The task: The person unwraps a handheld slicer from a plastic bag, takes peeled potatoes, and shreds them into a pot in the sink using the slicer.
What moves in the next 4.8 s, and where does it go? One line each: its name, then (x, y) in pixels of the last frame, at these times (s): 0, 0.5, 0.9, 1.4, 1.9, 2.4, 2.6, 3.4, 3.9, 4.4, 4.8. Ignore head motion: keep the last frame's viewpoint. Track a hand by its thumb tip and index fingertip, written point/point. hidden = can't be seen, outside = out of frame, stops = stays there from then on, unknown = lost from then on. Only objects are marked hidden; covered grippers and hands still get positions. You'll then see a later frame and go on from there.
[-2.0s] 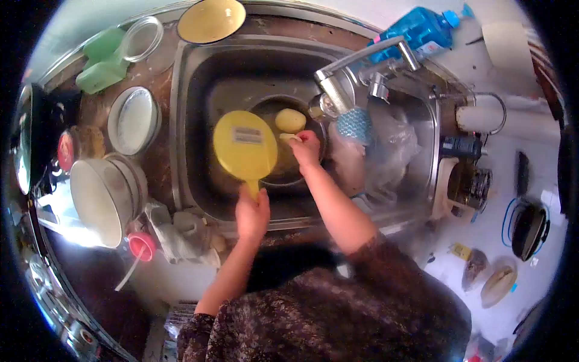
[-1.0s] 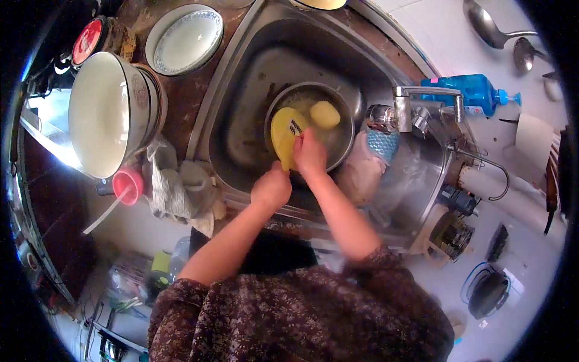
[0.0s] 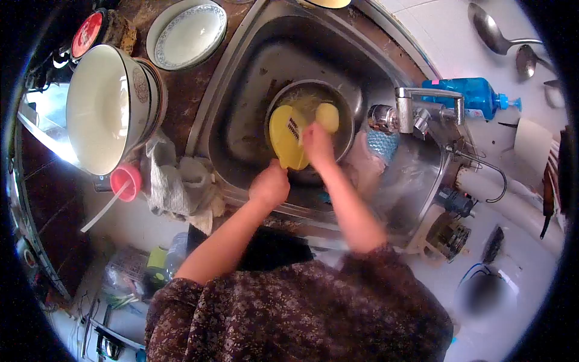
yellow handheld slicer: (289, 136) (285, 136) (289, 139) (284, 138) (287, 139) (284, 137) (284, 139) (295, 133) (299, 130) (302, 125) (308, 126)
small peeled potato piece: hidden hidden hidden hidden hidden hidden hidden (321, 135) (312, 126) (309, 118) (308, 116)
left hand: (283, 173)/(277, 169) (284, 173)/(277, 170) (283, 174)/(276, 171) (283, 176)/(277, 171) (282, 175)/(276, 172) (284, 173)/(279, 170) (283, 173)/(279, 169) (286, 172)/(278, 169) (288, 173)/(280, 169) (293, 171)/(285, 165) (297, 172)/(290, 164)
right hand: (307, 131)/(308, 129) (301, 127)/(304, 125) (307, 117)/(310, 113) (302, 131)/(304, 128) (307, 127)/(310, 125) (300, 131)/(302, 131) (302, 124)/(304, 121) (323, 130)/(318, 130) (312, 127)/(316, 131) (323, 121)/(325, 119) (324, 121)/(328, 122)

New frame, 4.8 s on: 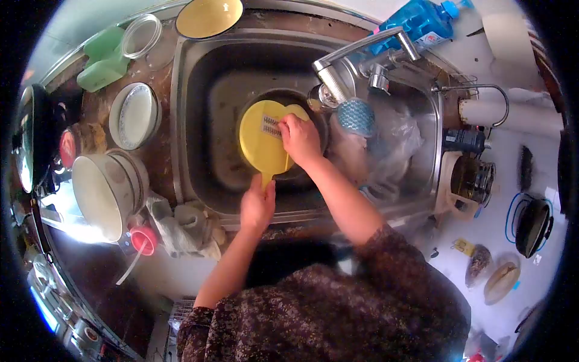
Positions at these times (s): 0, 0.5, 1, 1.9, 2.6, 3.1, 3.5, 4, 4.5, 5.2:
yellow handheld slicer: (266, 138) (258, 134) (238, 131) (236, 131) (234, 132) (228, 149) (235, 135) (214, 135) (255, 135) (265, 146)
small peeled potato piece: (280, 124) (291, 129) (303, 136) (302, 131) (311, 145) (162, 91) (133, 109) stops
large peeled potato: (297, 113) (297, 113) (297, 113) (297, 113) (297, 113) (297, 113) (293, 114) (289, 115) (310, 139) (280, 147)
left hand: (272, 182)/(265, 177) (267, 181)/(261, 177) (261, 178)/(251, 175) (258, 179)/(247, 174) (257, 179)/(247, 177) (257, 181)/(247, 178) (256, 183)/(246, 179) (249, 181)/(237, 176) (262, 182)/(258, 181) (275, 179)/(273, 182)
right hand: (283, 125)/(287, 124) (298, 124)/(295, 126) (312, 132)/(309, 132) (306, 128)/(298, 111) (304, 144)/(301, 132) (122, 125)/(120, 108) (253, 105)/(254, 96) (290, 126)/(294, 105) (309, 131)/(315, 129) (273, 157)/(281, 133)

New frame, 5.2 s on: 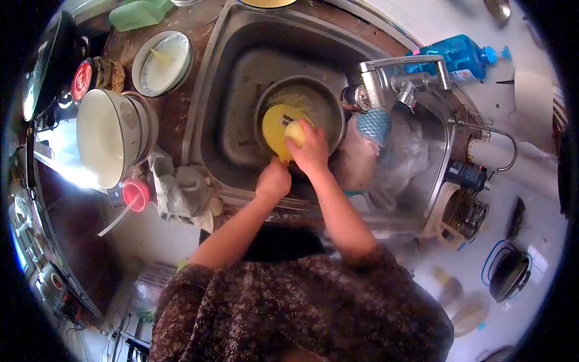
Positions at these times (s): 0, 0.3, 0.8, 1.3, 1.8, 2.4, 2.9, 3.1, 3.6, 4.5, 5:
yellow handheld slicer: (282, 129) (279, 130) (278, 131) (275, 133) (283, 141) (276, 139) (279, 137) (276, 139) stops
large peeled potato: (297, 134) (296, 125) (302, 109) (292, 126) (300, 113) (293, 127) (297, 145) (292, 132) (302, 133) (295, 138) (296, 110)
left hand: (284, 164)/(280, 167) (284, 165)/(278, 166) (283, 169)/(276, 169) (281, 170)/(277, 169) (283, 172)/(277, 171) (280, 176)/(275, 172) stops
right hand: (290, 141)/(303, 121) (287, 130)/(301, 114) (295, 110)/(309, 99) (284, 129)/(296, 118) (292, 112)/(302, 102) (285, 128)/(295, 116) (288, 138)/(296, 126) (283, 133)/(293, 121) (294, 126)/(302, 118) (290, 133)/(297, 123) (289, 110)/(299, 102)

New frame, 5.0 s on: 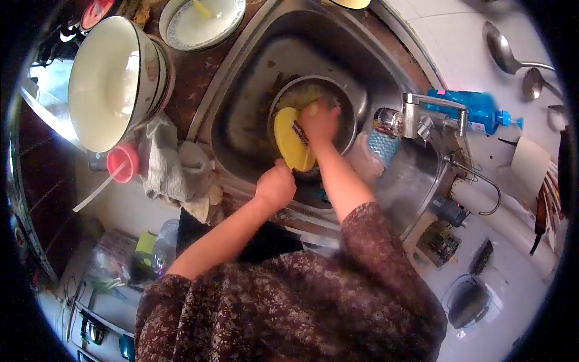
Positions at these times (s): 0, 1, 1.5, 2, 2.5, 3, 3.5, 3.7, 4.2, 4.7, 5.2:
yellow handheld slicer: (292, 138) (288, 134) (288, 133) (294, 139) (295, 144) (303, 138) (330, 137) (340, 142) (303, 123) (328, 106) (327, 121)
large peeled potato: (314, 110) (303, 126) (305, 125) (312, 121) (319, 121) (340, 139) (351, 146) (356, 149) (343, 145) (333, 147) (317, 148)
left hand: (287, 177)/(280, 171) (283, 172)/(280, 166) (282, 169)/(278, 164) (286, 170)/(279, 167) (282, 179)/(273, 176) (292, 175)/(282, 169) (300, 184)/(299, 176) (307, 189)/(307, 181) (296, 160)/(287, 156) (300, 154)/(295, 161) (294, 160)/(293, 168)
right hand: (307, 108)/(318, 104) (297, 125)/(308, 118) (299, 124)/(307, 116) (305, 121)/(311, 115) (324, 109)/(321, 108) (347, 135)/(335, 130) (356, 142)/(355, 138) (364, 144)/(361, 140) (349, 140)/(351, 138) (338, 142)/(335, 140) (317, 153)/(336, 126)

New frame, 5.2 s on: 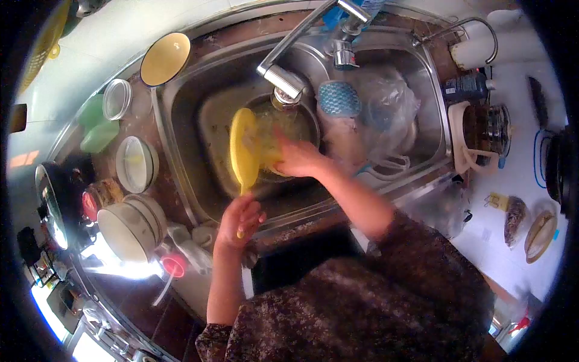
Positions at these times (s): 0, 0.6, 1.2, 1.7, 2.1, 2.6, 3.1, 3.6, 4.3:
yellow handheld slicer: (244, 148) (253, 147) (236, 148) (252, 155) (259, 153) (261, 161) (258, 165) (262, 164) (263, 165)
large peeled potato: (275, 161) (278, 158) (275, 168) (302, 134) (266, 156) (270, 131) (267, 149) (271, 160) (275, 159)
left hand: (247, 193)/(249, 200) (252, 195)/(249, 206) (245, 193)/(246, 200) (263, 193)/(255, 193) (276, 181)/(276, 185) (275, 188)/(270, 192) (276, 189)/(273, 193) (279, 189)/(275, 192) (282, 191)/(279, 192)
right hand: (277, 165)/(276, 131) (283, 161)/(275, 139) (279, 168)/(277, 158) (301, 137)/(302, 119) (268, 162)/(264, 143) (266, 132)/(267, 117) (267, 157)/(265, 141) (269, 156)/(265, 141) (271, 159)/(268, 145)

